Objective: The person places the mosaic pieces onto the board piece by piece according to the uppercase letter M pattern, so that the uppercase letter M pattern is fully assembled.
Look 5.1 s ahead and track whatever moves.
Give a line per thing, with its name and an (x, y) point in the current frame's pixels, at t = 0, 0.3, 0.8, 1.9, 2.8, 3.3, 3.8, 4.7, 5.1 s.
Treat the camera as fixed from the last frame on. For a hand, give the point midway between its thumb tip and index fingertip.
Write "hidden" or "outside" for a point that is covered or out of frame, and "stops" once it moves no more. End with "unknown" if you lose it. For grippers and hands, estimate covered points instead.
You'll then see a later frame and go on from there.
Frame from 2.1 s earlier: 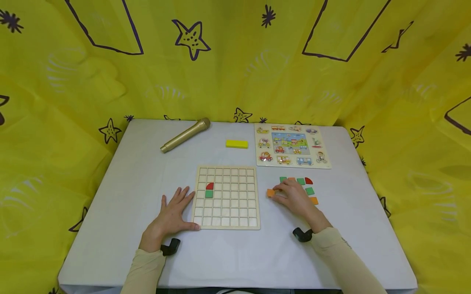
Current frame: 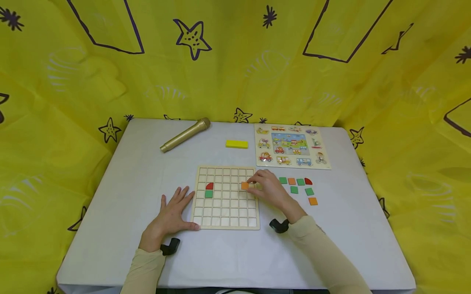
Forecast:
orange square mosaic tile: (244, 185) (240, 186) (231, 191) (214, 198) (209, 202) stops
right hand: (250, 188) (245, 188) (236, 192) (219, 201) (214, 204) stops

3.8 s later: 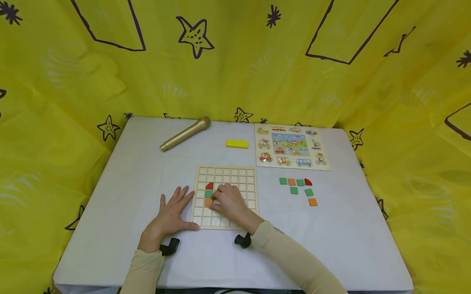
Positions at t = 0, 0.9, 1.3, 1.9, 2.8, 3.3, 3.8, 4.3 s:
right hand: (213, 204) (213, 204) (213, 204) (213, 203) (231, 193) (253, 185) (275, 181) (287, 181)

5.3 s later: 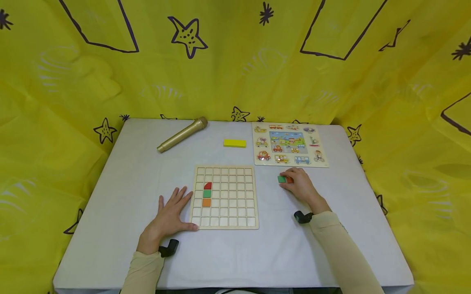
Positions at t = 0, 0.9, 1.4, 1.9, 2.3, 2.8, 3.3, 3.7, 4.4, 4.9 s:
green square mosaic tile: (282, 179) (281, 179) (280, 179) (269, 176) (260, 174) (250, 174) (241, 178) (232, 180) (220, 186) (218, 186)
right hand: (284, 180) (283, 180) (282, 180) (272, 177) (262, 175) (252, 176) (242, 179) (234, 182) (222, 187) (220, 187)

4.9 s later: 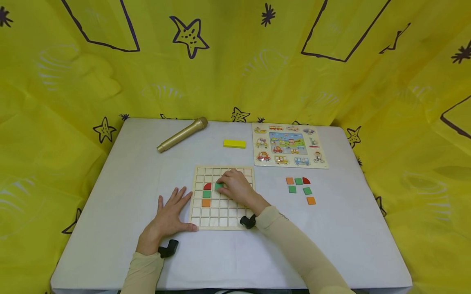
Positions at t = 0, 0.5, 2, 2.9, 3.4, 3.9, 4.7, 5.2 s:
right hand: (220, 188) (218, 187) (217, 187) (218, 186) (224, 183) (232, 179) (250, 175) (265, 174)

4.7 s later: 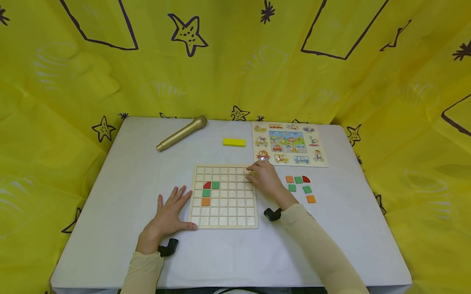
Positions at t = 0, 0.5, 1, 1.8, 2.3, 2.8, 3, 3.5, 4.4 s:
salmon-orange square mosaic tile: (289, 179) (289, 179) (289, 179) (289, 179) (290, 179) (289, 179) (289, 179) (288, 178) (273, 173)
right hand: (249, 174) (264, 173) (279, 173) (294, 176) (293, 178) (293, 178) (292, 178) (291, 179) (276, 174)

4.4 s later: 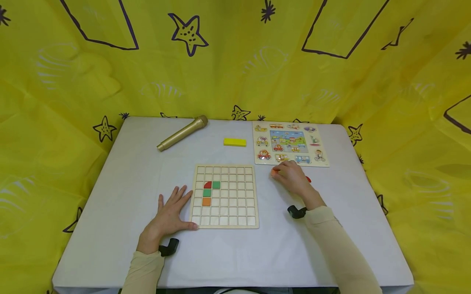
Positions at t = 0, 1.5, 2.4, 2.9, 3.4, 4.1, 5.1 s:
salmon-orange square mosaic tile: (274, 172) (235, 178) (226, 184) stops
right hand: (277, 173) (236, 179) (227, 185) stops

